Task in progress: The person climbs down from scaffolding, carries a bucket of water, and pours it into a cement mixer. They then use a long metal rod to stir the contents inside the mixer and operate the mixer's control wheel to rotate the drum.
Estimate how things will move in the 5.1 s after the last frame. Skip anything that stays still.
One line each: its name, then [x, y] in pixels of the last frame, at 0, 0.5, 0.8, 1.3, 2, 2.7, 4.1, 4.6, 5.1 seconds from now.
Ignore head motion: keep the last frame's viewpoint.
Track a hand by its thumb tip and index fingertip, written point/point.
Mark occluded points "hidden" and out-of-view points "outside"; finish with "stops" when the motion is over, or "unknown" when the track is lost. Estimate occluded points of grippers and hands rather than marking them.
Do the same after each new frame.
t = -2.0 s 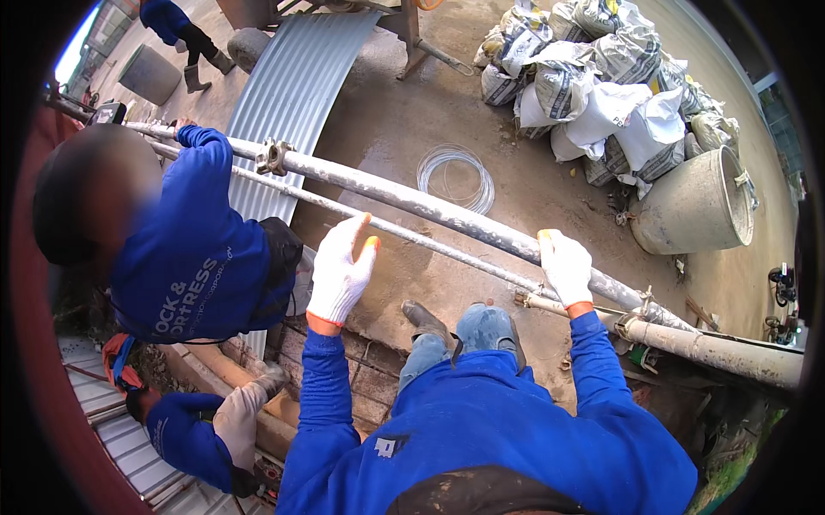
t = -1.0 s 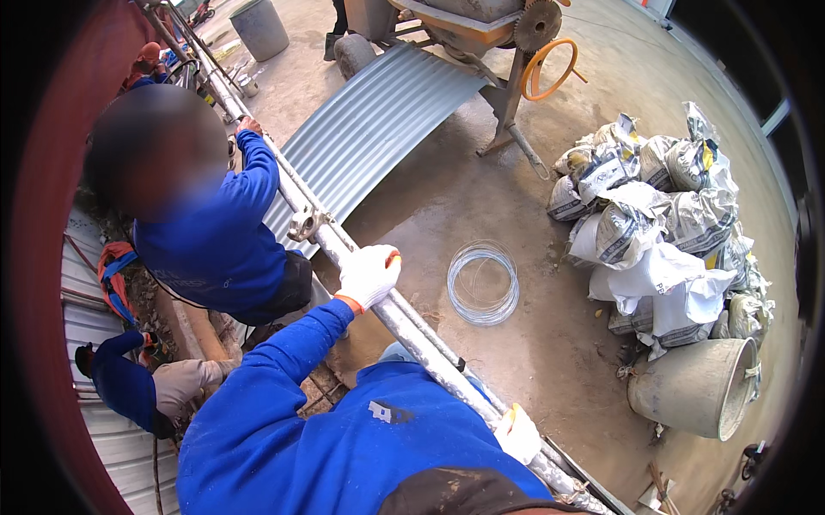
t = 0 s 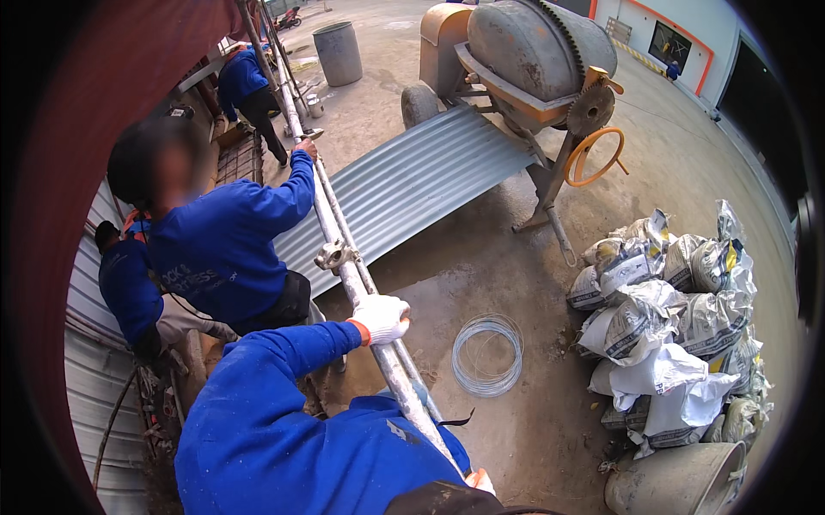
left hand: [406, 322]/[405, 311] [410, 324]/[407, 319] [412, 322]/[407, 322] [415, 319]/[411, 320] [424, 318]/[425, 315] [420, 333]/[425, 324] [419, 325]/[425, 316] stops
right hand: [468, 473]/[475, 471] [484, 472]/[492, 469] [488, 481]/[490, 480] [496, 474]/[501, 469] [451, 353]/[461, 333] [386, 372]/[410, 358] [386, 371]/[422, 355] stops

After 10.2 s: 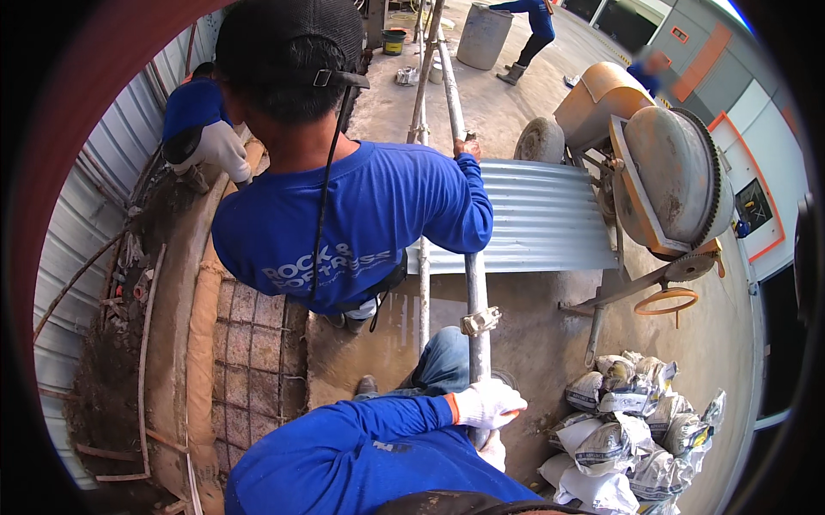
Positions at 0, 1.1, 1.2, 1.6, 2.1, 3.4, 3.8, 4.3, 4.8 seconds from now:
left hand: [514, 415]/[520, 408] [507, 422]/[513, 416] [506, 422]/[512, 416] [507, 420]/[515, 410] [508, 418]/[517, 410] [502, 408]/[513, 403] [500, 406]/[510, 401] [498, 405]/[507, 402] [499, 399]/[505, 393]
right hand: [462, 436]/[488, 426] [457, 440]/[483, 431] [457, 440]/[482, 431] [461, 436]/[484, 425] [459, 436]/[481, 425] [450, 435]/[467, 417] [453, 432]/[468, 420] [452, 434]/[475, 414] [455, 429]/[475, 424]

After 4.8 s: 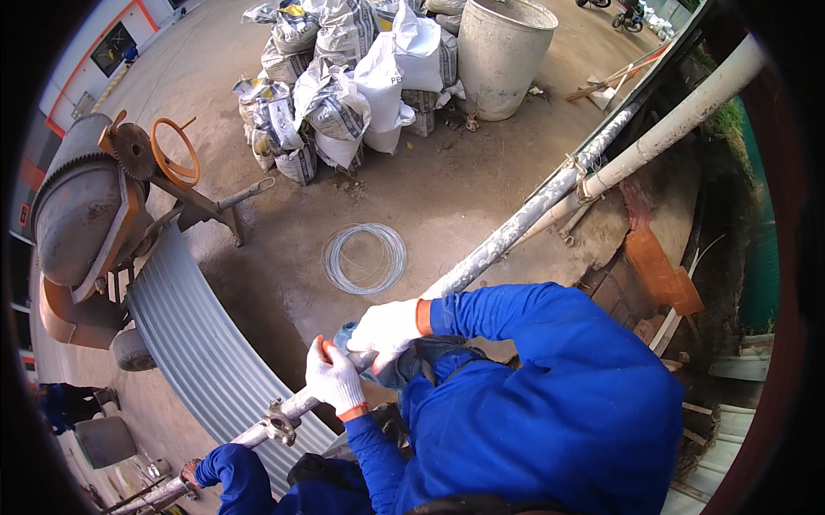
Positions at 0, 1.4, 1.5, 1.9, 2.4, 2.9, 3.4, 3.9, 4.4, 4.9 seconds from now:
large cement-stained plastic barrel: [503, 57] [503, 57] [503, 57] [503, 57] [503, 57] [503, 57] [503, 57] [503, 57] [496, 56] [481, 85]
left hand: [326, 342]/[319, 336] [460, 327]/[464, 305] [425, 296]/[417, 277] [391, 266]/[381, 242] [346, 238]/[338, 222] [337, 224]/[323, 234] [357, 128]/[357, 132] [452, 6]/[444, 8] [461, 5]/[449, 0] [455, 4]/outside
right hand: [379, 372]/[363, 348] [531, 182]/[533, 173] [536, 177]/[539, 165] unknown

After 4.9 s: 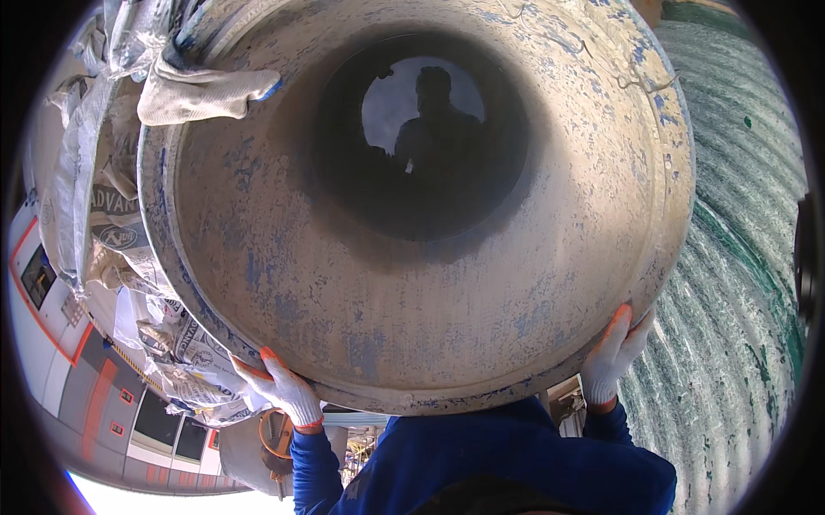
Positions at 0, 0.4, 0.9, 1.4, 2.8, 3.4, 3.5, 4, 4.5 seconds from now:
large cement-stained plastic barrel: [415, 187] [406, 193] [419, 203] [392, 288] [443, 265] [365, 295] stops
left hand: [259, 351]/[227, 348] [251, 358]/[221, 360] [263, 342]/[226, 340] [274, 324]/[230, 311] [366, 330]/[370, 334] [427, 372]/[435, 370] [437, 374]/[445, 372] [476, 377]/[481, 371] [420, 394]/[422, 388]
right hand: [628, 309]/[637, 285] [614, 327]/[625, 304] [630, 301]/[641, 279] [648, 262]/[661, 235] [631, 218]/[639, 198] [614, 207]/[608, 179] [592, 226]/[589, 196] [382, 357]/[384, 344] [339, 367]/[341, 360]

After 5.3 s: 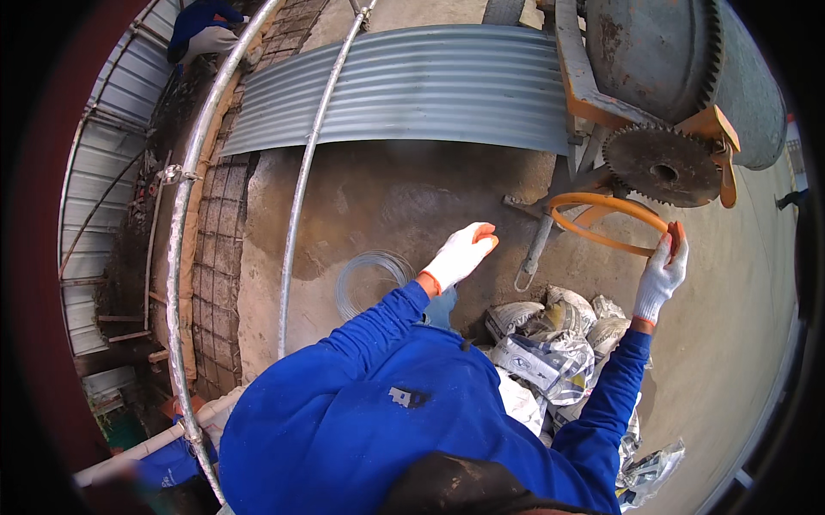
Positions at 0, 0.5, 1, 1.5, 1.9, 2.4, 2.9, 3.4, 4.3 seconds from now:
left hand: [494, 241]/[494, 228] [627, 229]/[639, 200] [607, 220]/[612, 204] [578, 203]/[575, 198] [550, 198]/[549, 197] [549, 197]/[540, 190] [594, 256]/[577, 253] [695, 230]/[683, 226] [723, 256]/[714, 258]
right hand: [665, 238]/[674, 225] [650, 192]/[648, 202] [645, 199]/[644, 199] [650, 253]/[644, 239] [649, 265]/[639, 241] [713, 288]/[709, 287] [690, 303]/[685, 305] [738, 214]/[733, 213] [746, 134]/[738, 128]

